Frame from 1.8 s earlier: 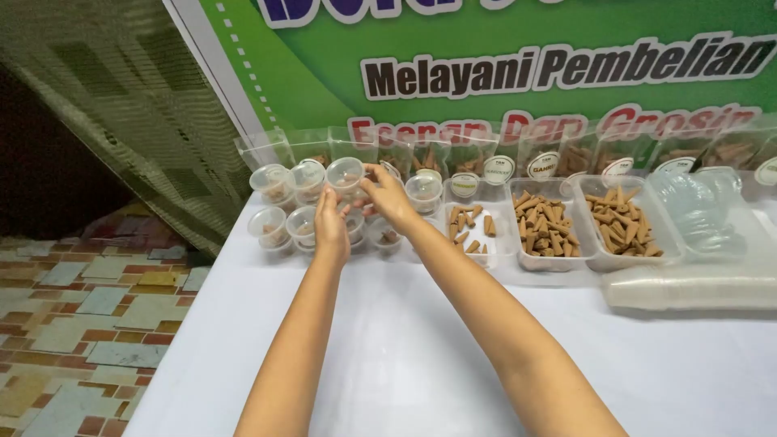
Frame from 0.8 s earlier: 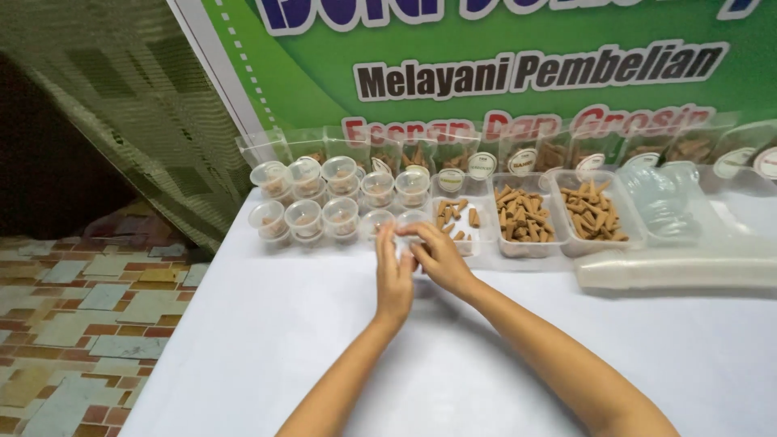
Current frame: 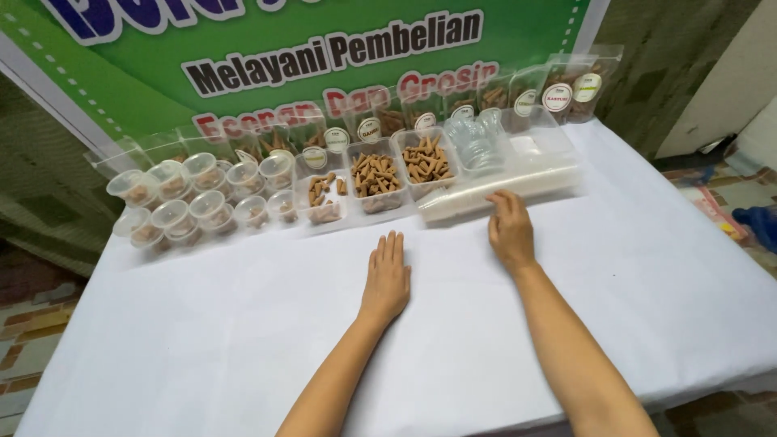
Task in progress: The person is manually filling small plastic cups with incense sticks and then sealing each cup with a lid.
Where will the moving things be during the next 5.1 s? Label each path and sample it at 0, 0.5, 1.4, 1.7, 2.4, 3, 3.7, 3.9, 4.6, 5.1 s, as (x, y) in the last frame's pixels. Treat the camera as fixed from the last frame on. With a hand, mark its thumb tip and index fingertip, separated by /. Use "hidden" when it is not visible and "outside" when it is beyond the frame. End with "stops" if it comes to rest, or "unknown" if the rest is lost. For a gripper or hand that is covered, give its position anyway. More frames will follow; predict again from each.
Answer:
small clear plastic cup: hidden hidden hidden hidden hidden (424, 217) (393, 234) (342, 242) (326, 238) (325, 238)
clear round plastic lid: hidden hidden hidden hidden (523, 157) (462, 240) (433, 277) stops
clear round plastic lid: hidden hidden hidden hidden hidden (463, 254) (433, 281) stops
left hand: (406, 267)/(399, 237) (437, 229)/(432, 192) (428, 240)/(420, 204) (427, 236)/(421, 204) (428, 235)/(421, 205) (424, 236)/(420, 203) (405, 238)/(382, 215) (357, 247)/(328, 231) (344, 243)/(310, 233) (344, 244)/(308, 228)
right hand: (497, 215)/(489, 198) (458, 231)/(442, 200) (500, 170)/(493, 149) (515, 142)/(519, 143) (528, 166)/(522, 149) (456, 239)/(451, 219) (440, 224)/(426, 209) (397, 213)/(392, 202) (334, 194)/(334, 190) (319, 188)/(320, 186)

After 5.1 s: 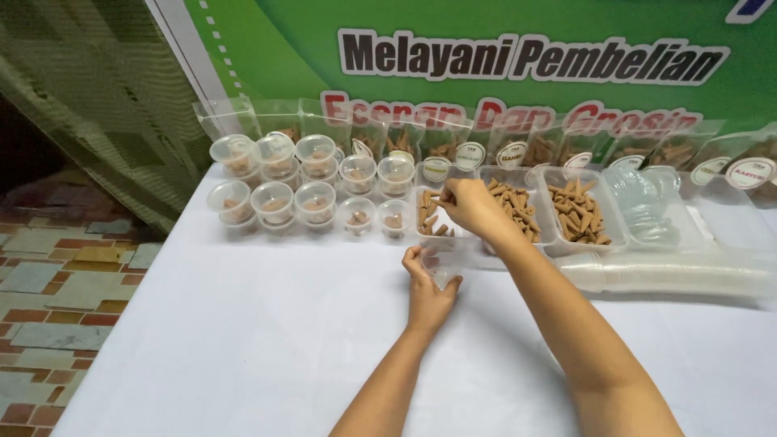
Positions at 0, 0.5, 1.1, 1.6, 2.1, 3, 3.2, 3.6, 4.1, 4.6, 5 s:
small clear plastic cup: (439, 266) (455, 275) (437, 261) (439, 263) stops
left hand: (459, 279)/(423, 249) (479, 294)/(447, 256) (461, 277)/(425, 250) (458, 281)/(427, 248) (465, 286)/(433, 247) (461, 285)/(429, 253) (460, 283)/(427, 252) (459, 281)/(425, 249) (461, 282)/(428, 250) (461, 284)/(431, 251) (462, 285)/(435, 252)
right hand: (444, 206)/(445, 203) (459, 280)/(460, 279) (442, 208)/(440, 204) (431, 206)/(436, 203) (456, 272)/(445, 265) (445, 219)/(442, 218) (440, 215)/(435, 214) (420, 216)/(428, 214) (444, 205)/(443, 195) (459, 267)/(456, 261) (453, 278)/(453, 273)

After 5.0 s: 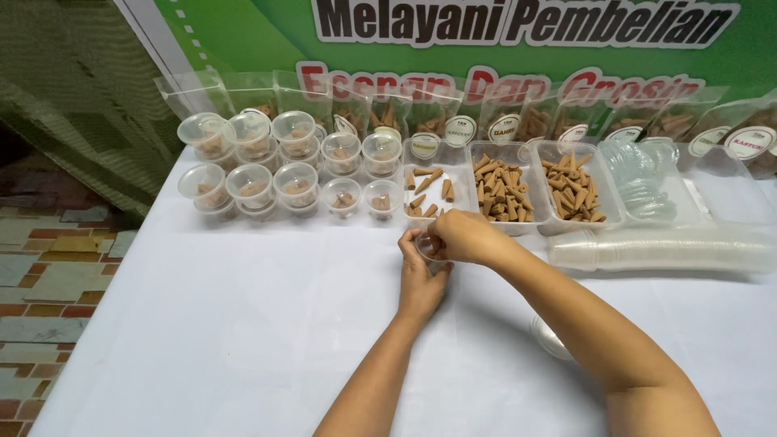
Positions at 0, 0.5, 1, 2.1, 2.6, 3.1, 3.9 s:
small clear plastic cup: (429, 246) (430, 247) (430, 245) (430, 244) (431, 247) (436, 246) (468, 301)
clear round plastic lid: (550, 335) (550, 335) (550, 335) (550, 335) (550, 335) (550, 335) (572, 328)
left hand: (450, 266)/(421, 233) (446, 264)/(413, 230) (445, 264)/(411, 230) (451, 263)/(419, 231) (453, 263)/(420, 229) (456, 264)/(416, 227) (487, 325)/(452, 275)
right hand: (441, 259)/(440, 253) (443, 198)/(441, 195) (433, 206)/(433, 201) (437, 254)/(447, 247) (441, 248)/(432, 244) (518, 277)/(515, 264) (537, 341)/(552, 278)

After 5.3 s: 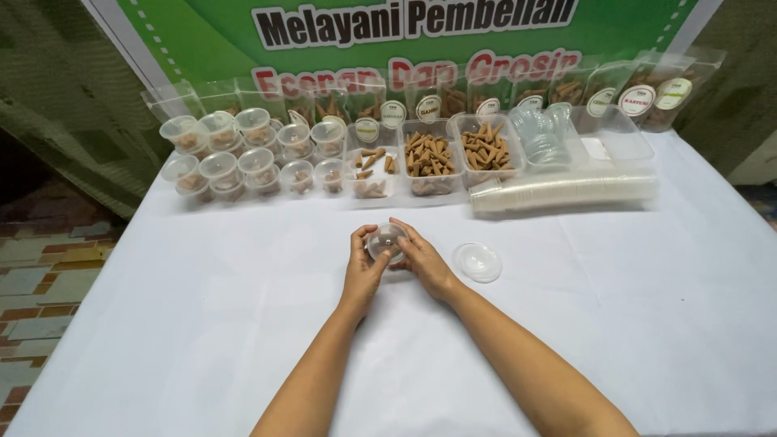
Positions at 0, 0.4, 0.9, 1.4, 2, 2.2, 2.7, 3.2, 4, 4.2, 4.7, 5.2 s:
clear round plastic lid: (386, 240) (385, 238) (380, 241) (381, 250) (384, 255) (385, 250) (385, 252) (383, 254) (384, 248) (383, 257) stops
left hand: (387, 255)/(375, 230) (385, 247)/(369, 230) (374, 240)/(371, 228) stops
right hand: (397, 236)/(389, 219) (396, 236)/(389, 224) (394, 234)/(388, 227) (393, 239)/(389, 231) (394, 244)/(390, 237) (397, 238)/(394, 233) (396, 243)/(393, 235) (395, 245)/(390, 235) (399, 241)/(396, 230) (394, 248)/(389, 238) stops

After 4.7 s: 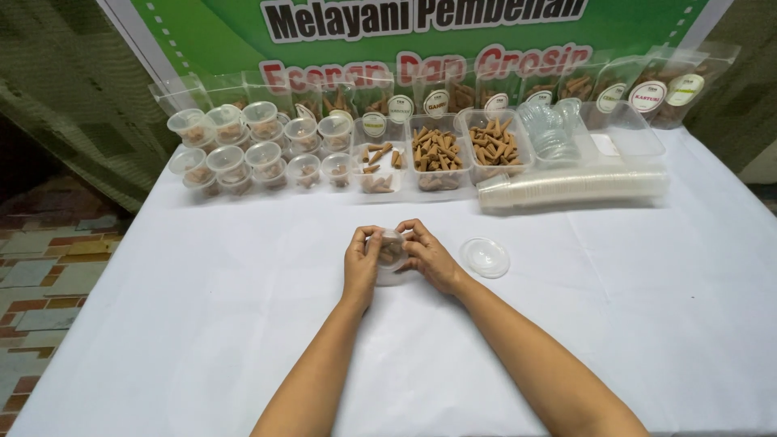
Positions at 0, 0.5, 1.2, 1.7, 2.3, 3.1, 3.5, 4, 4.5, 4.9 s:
clear round plastic lid: (387, 249) (391, 250) (392, 238) (393, 233) (394, 241) (395, 238) (395, 251) (394, 247) stops
left hand: (379, 232)/(385, 233) (382, 233)/(391, 233) (381, 234)/(377, 225) (385, 236)/(375, 229) (384, 237)/(381, 232) (390, 236)/(377, 223) (387, 234)/(393, 235) (387, 234)/(384, 224) (393, 237)/(377, 224) (394, 239)/(384, 227)
right hand: (401, 242)/(396, 230) (401, 240)/(396, 230) (402, 234)/(402, 222) (407, 229)/(405, 218) (406, 235)/(402, 225) (408, 235)/(404, 223) (404, 240)/(399, 231) (404, 237)/(401, 228) (406, 233)/(403, 222) (401, 244)/(403, 229)

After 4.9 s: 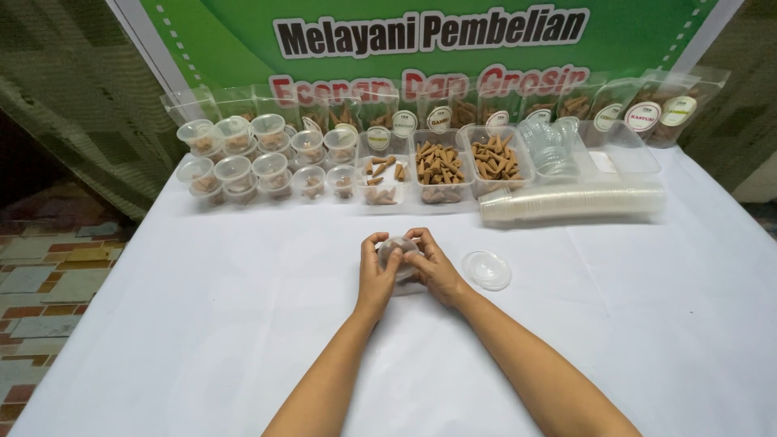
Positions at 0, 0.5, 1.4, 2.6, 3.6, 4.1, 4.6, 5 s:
left hand: (396, 249)/(386, 238) (388, 244)/(376, 229) (390, 245)/(391, 234) (393, 250)/(384, 242) (398, 253)/(380, 237) (397, 252)/(386, 236) (381, 242)/(387, 240) (390, 245)/(394, 245)
right hand: (403, 254)/(405, 240) (409, 246)/(409, 234) (409, 246)/(406, 239) (415, 240)/(411, 230) (414, 239)/(409, 229) (410, 240)/(404, 230) (410, 243)/(406, 234) (409, 248)/(402, 242)

